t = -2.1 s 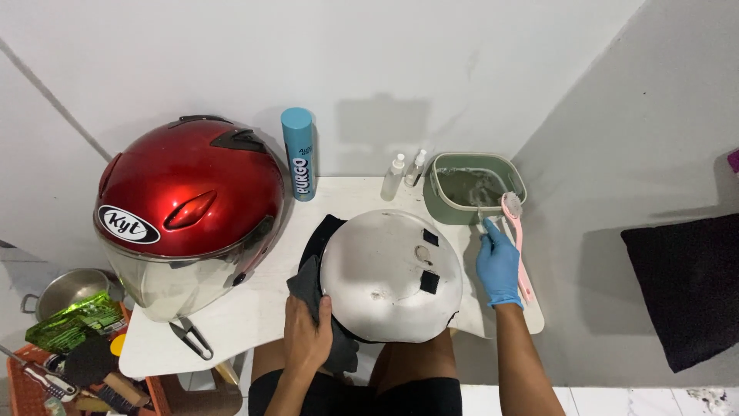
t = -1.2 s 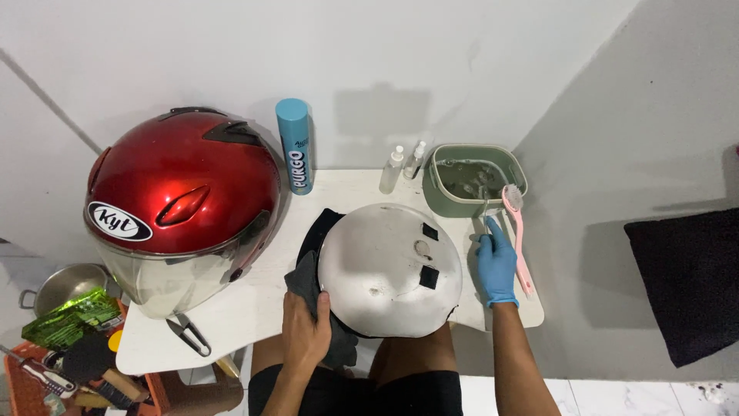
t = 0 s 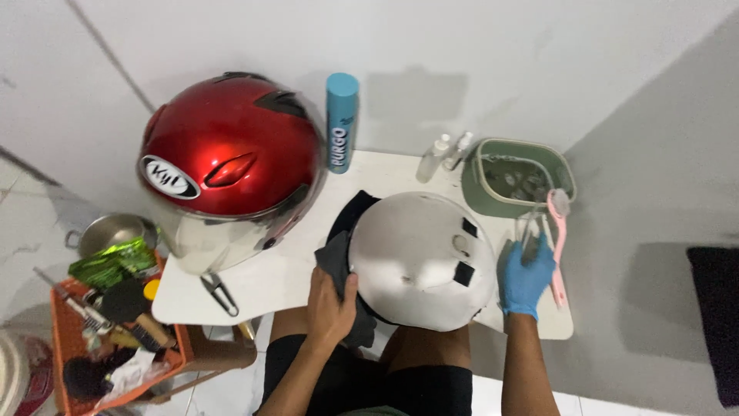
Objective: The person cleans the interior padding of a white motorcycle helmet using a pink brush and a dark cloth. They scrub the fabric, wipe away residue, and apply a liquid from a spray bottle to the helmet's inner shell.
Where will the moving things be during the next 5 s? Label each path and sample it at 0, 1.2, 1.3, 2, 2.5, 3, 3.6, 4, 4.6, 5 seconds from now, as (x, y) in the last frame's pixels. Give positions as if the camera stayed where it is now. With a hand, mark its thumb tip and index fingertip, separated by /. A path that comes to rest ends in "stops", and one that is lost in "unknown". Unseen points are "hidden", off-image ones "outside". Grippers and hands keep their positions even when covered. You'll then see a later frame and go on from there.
dark gray cloth: (344, 287) (351, 287) (352, 291) (333, 280) (352, 265) (350, 277) (332, 274) (329, 326) (365, 232) (363, 248)
white helmet inner shell: (420, 261) (431, 248) (432, 250) (431, 256) (433, 254) (429, 255) (428, 258) (429, 258) (431, 250) (433, 242)
left hand: (353, 277)/(333, 256) (364, 233)/(361, 245) (362, 236)/(358, 254) (329, 285)/(330, 309) (369, 213)/(380, 195) (359, 231)/(362, 244) (347, 309)/(346, 310) (307, 323)/(327, 319) (362, 206)/(368, 190) (372, 207)/(377, 202)
right hand: (519, 244)/(538, 230) (456, 281)/(478, 227) (455, 274)/(479, 227) (455, 269)/(478, 230) (454, 269)/(478, 231) (455, 271)/(475, 231) (454, 274)/(477, 235) (456, 272)/(476, 234) (455, 262)/(477, 225) (455, 256)/(479, 220)

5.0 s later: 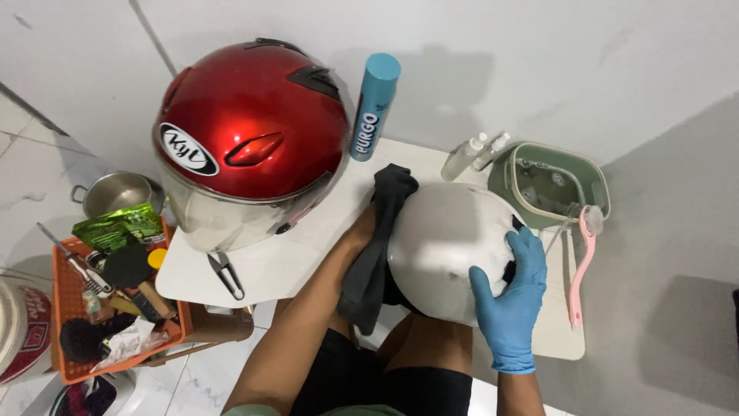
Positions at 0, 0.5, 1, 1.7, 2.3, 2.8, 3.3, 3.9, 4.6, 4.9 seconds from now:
dark gray cloth: (376, 245) (371, 259) (371, 261) (371, 252) (364, 263) (355, 284) (349, 323) (408, 243) (370, 260) (366, 264)
left hand: (391, 204)/(395, 198) (380, 254)/(378, 264) (365, 261)/(376, 261) (404, 196)/(406, 190) (371, 273)/(382, 263) (363, 319)/(362, 323) (387, 325)/(394, 317) (442, 216)/(422, 223) (369, 238)/(365, 254) (362, 235)/(355, 256)
right hand: (477, 270)/(509, 235) (478, 272)/(510, 236) (473, 273)/(508, 239) (472, 272)/(505, 240) (472, 275)/(505, 243) (473, 277)/(503, 246) (467, 266)/(504, 238) (466, 264)/(504, 234) (469, 270)/(496, 235) (467, 268)/(489, 230)

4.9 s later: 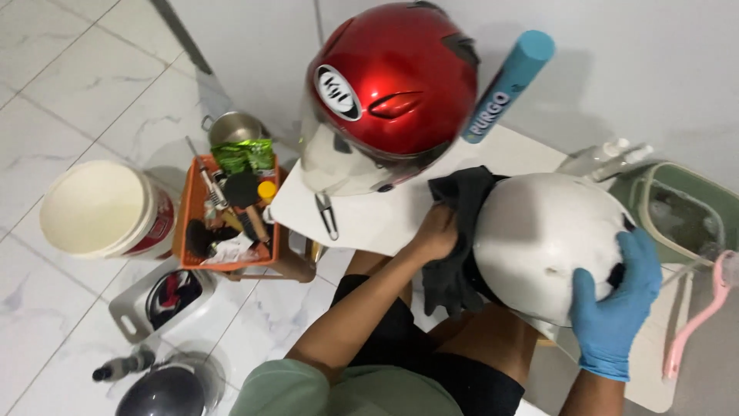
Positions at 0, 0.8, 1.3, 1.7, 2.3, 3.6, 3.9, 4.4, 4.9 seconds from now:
dark gray cloth: (460, 240) (443, 247) (442, 247) (439, 247) (442, 249) (430, 251) (431, 247) (437, 252) (433, 239)
white helmet inner shell: (552, 247) (541, 243) (546, 241) (548, 243) (548, 243) (543, 260) (543, 257) (541, 256) (545, 246)
left hand: (463, 211)/(450, 230) (424, 197)/(435, 198) (424, 190)/(439, 200) (426, 192)/(446, 205) (429, 203)/(427, 216) (429, 200)/(437, 192) (427, 205)/(435, 195) (445, 196)/(447, 207) (442, 193)/(440, 204)
right hand: (582, 270)/(621, 237) (575, 265)/(618, 237) (581, 270)/(642, 246) (462, 386)/(461, 362) (482, 355)/(489, 331) (605, 296)/(640, 281) (623, 287)/(637, 278) (623, 288)/(634, 279) (626, 283)/(637, 274)

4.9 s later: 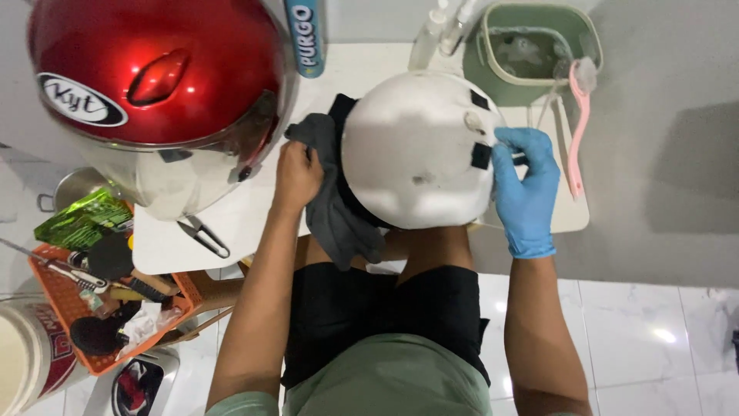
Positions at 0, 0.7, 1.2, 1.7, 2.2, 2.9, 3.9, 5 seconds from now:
dark gray cloth: (330, 199) (327, 196) (355, 167) (335, 179) (330, 205) stops
small clear toothbrush: (546, 102) (546, 102) (546, 102) (546, 102) (546, 102) (541, 87) (537, 72) (474, 215)
left hand: (312, 148)/(316, 161) (305, 152)/(303, 166) (342, 148)/(339, 151) (322, 158)/(320, 163) (310, 161)/(314, 165) (307, 155)/(316, 170) (308, 154)/(313, 169) (299, 157)/(312, 167)
right hand: (498, 146)/(501, 133) (336, 317)/(316, 306) (295, 288)/(278, 274) (286, 288)/(267, 278) (422, 262)/(409, 252) (540, 115)/(545, 110) (544, 98)/(545, 95) (496, 229)/(500, 228)

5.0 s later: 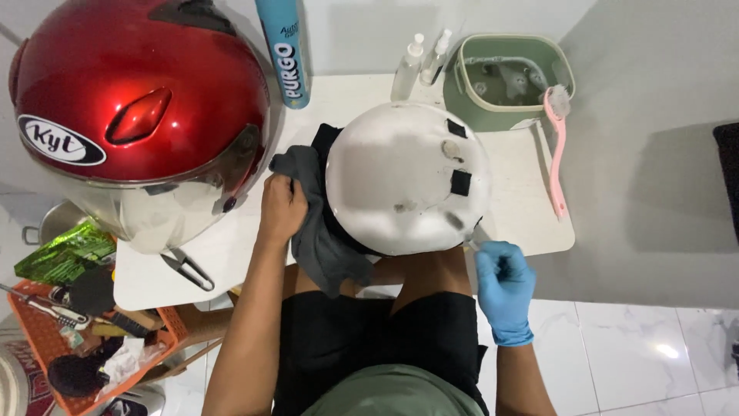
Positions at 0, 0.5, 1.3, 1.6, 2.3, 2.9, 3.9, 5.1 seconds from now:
small clear toothbrush: (464, 233) (487, 233) (482, 224) (479, 234) (507, 214) (504, 214) (504, 191) hidden
clear spray bottle: (408, 69) (408, 69) (408, 69) (408, 69) (408, 69) (408, 69) (408, 69) (478, 41)
left hand: (289, 181)/(303, 190) (294, 183)/(293, 204) (290, 180)/(301, 197) (290, 178)/(304, 191) (289, 178)/(304, 190) (291, 177)/(301, 196) (297, 181)/(308, 193) (303, 179)/(309, 196)
right hand: (487, 247)/(490, 246) (491, 245)/(489, 246) (496, 235)/(499, 234) (492, 242)/(495, 242) (499, 239)/(500, 240) (501, 239)/(501, 236) (506, 196)/(506, 193) (490, 16)/outside

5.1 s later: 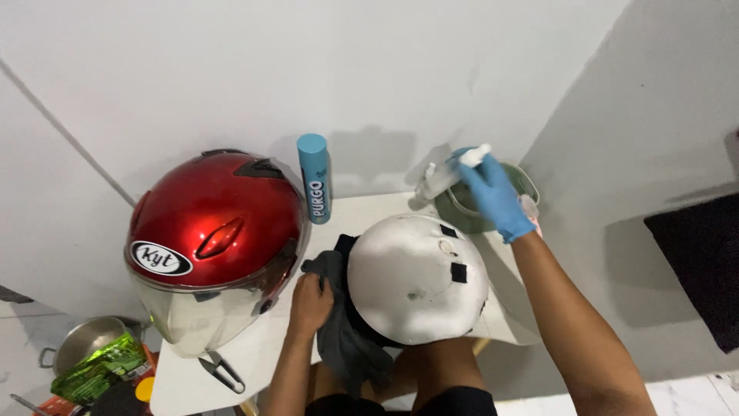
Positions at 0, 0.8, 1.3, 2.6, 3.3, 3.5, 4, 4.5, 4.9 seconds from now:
small clear toothbrush: hidden hidden hidden hidden (501, 277) (492, 280) (484, 280) (473, 270) (451, 302)
clear spray bottle: (448, 173) (471, 274) (457, 270) (510, 252) stops
right hand: (453, 159)/(457, 148) (470, 289)/(458, 260) (452, 286)/(444, 255) (516, 269)/(541, 257) (522, 298)/(517, 292) (509, 304)/(506, 299) (502, 300)/(496, 294) (493, 298)/(488, 297) (483, 311)/(476, 306)

